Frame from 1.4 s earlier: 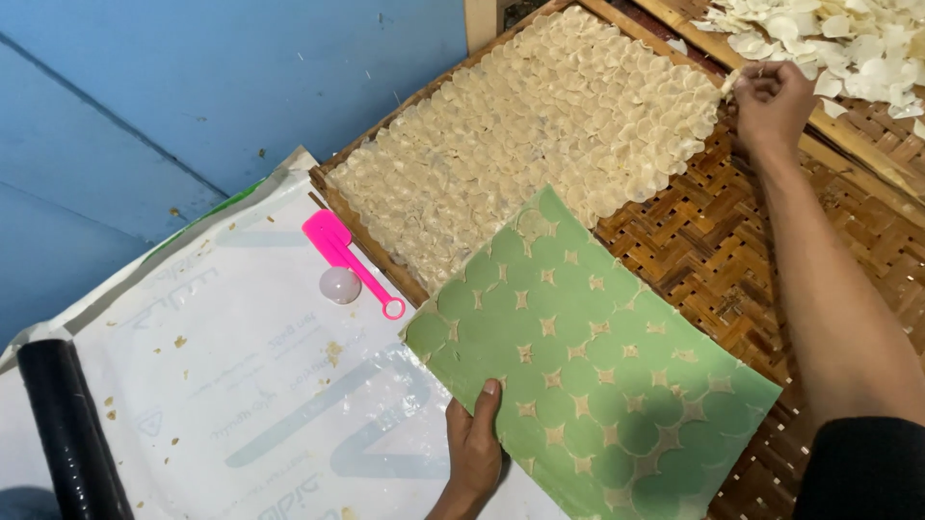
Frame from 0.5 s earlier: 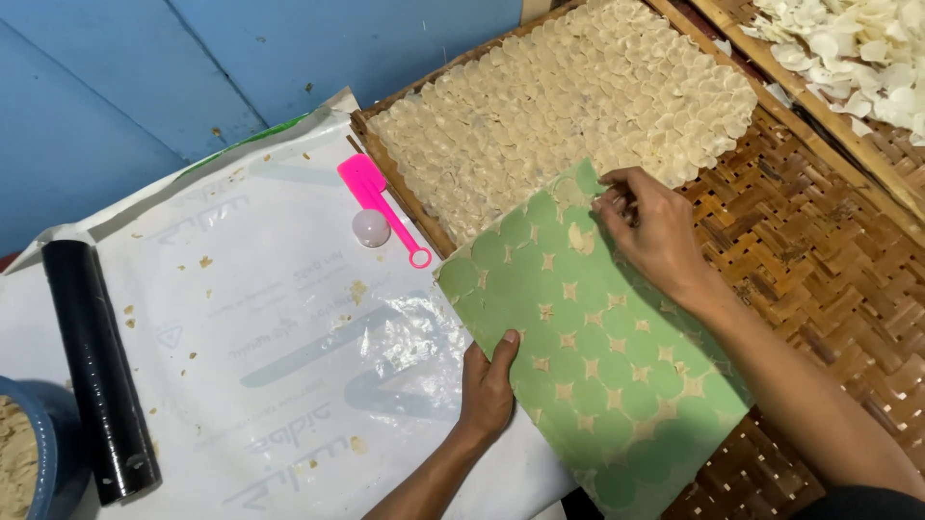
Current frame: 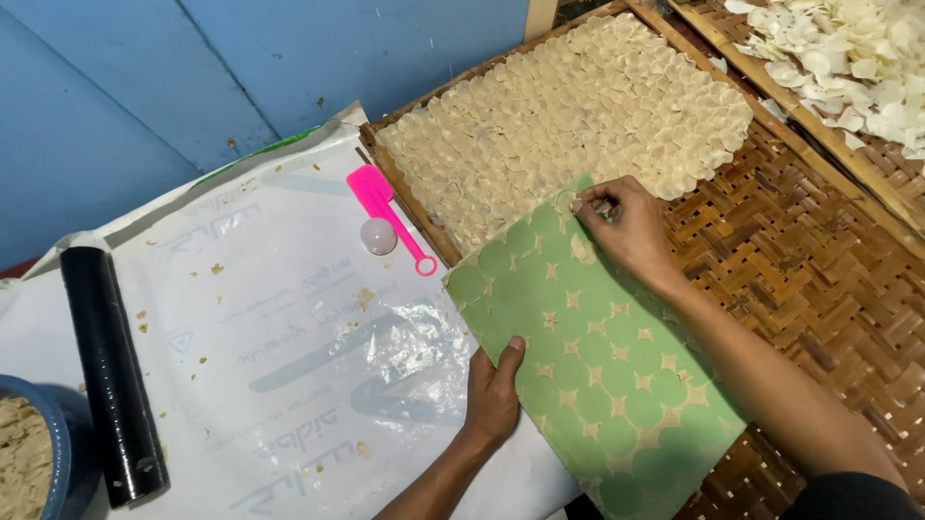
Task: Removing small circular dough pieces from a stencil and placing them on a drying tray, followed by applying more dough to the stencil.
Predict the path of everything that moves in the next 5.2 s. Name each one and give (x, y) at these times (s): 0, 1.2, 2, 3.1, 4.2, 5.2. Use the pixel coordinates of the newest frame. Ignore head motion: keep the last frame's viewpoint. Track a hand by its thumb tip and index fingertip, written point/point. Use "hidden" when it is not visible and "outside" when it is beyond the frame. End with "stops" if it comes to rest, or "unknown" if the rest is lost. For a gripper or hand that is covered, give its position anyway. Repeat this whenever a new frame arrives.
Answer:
green plastic stencil sheet: (593, 350) (595, 350) (597, 353) (512, 323) (290, 395) (215, 429)
small white round cutter: (379, 235) (379, 235) (379, 235) hidden (447, 375) outside
left hand: (517, 344)/(536, 356) (517, 347)/(536, 336) (518, 349)/(537, 339) (416, 341)/(439, 351) outside outside
right hand: (578, 211)/(582, 207) (749, 158)/(755, 151) (768, 128)/(764, 118) (646, 149)/(637, 155) (426, 398)/(408, 350) outside

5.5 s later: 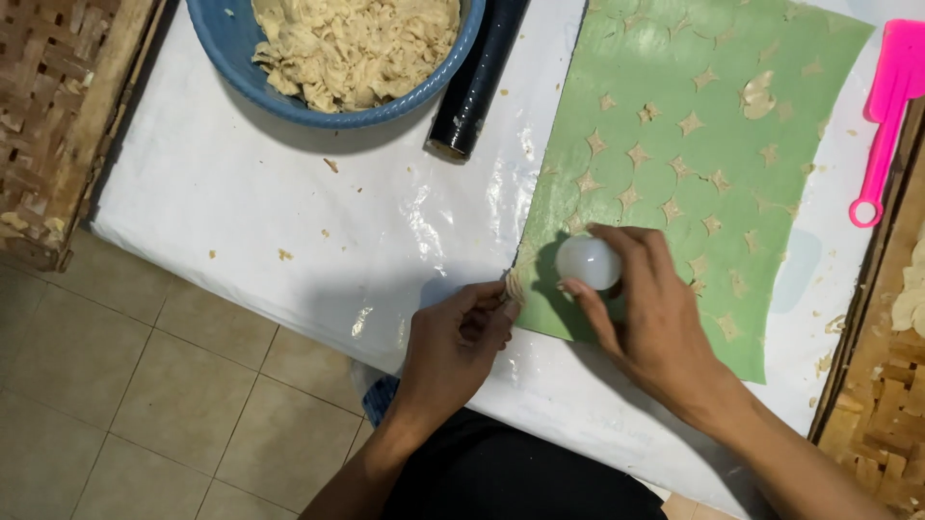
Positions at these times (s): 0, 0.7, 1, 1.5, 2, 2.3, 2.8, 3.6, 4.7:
small white round cutter: (587, 263) (717, 315) (715, 319) (721, 327) (733, 333) (741, 339) (772, 356) (560, 265) (681, 259)
clump of dough scraps: (513, 286) (580, 238) (616, 213) (615, 209) (597, 202) (597, 210) (596, 224) stops
left hand: (510, 310)/(508, 290) (618, 229)/(622, 218) (594, 202)/(620, 171) (553, 231)/(565, 229) (604, 222)/(609, 219) (595, 237)/(609, 230) (549, 244)/(545, 227) (499, 306)/(503, 285) (510, 319)/(498, 272)
right hand: (573, 282)/(596, 227) (697, 334)/(737, 285) (697, 338)/(735, 287) (702, 347)/(739, 297) (714, 350)/(754, 303) (723, 354)/(767, 308) (752, 372)/(798, 324) (540, 285)/(566, 236) (657, 268)/(692, 229)

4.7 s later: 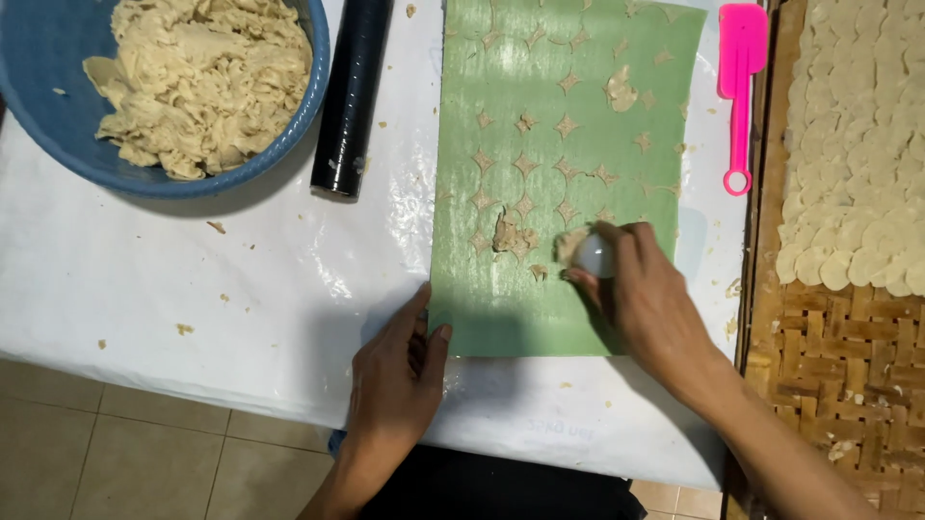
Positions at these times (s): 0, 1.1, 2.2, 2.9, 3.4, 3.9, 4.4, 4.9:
small white round cutter: (594, 256) (592, 251) (553, 284) (543, 259) (644, 235) (706, 193) (707, 155) (693, 132)
small pale dough piece: (620, 90) (620, 90) (620, 90) (620, 90) (620, 90) (620, 90) (620, 90) (662, 135)
left hand: (443, 337)/(426, 292) (452, 348)/(437, 298) (454, 349)/(441, 302) (458, 365)/(449, 311) (446, 374)/(442, 320) (439, 372)/(436, 321) (434, 368)/(430, 318) (434, 363)/(431, 315)
right hand: (575, 267)/(601, 227) (586, 263)/(613, 219) (538, 304)/(563, 247) (532, 278)/(551, 223) (624, 252)/(653, 205) (686, 194)/(734, 161) (681, 167)/(705, 133) (675, 149)/(705, 105)

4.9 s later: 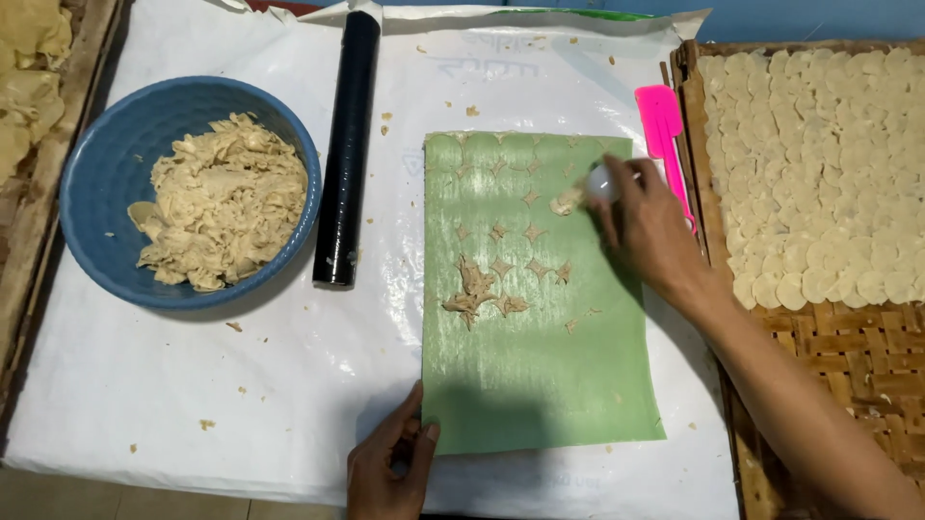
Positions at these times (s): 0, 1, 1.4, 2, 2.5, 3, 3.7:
small white round cutter: (603, 183) (599, 136) (513, 167) (488, 137) (419, 148) (548, 163) (555, 248)
right hand: (593, 200)/(606, 160) (583, 155)/(606, 117) (507, 181)/(516, 142) (475, 154)/(491, 116) (416, 166)/(415, 122) (540, 189)/(548, 139) (563, 258)/(555, 209)

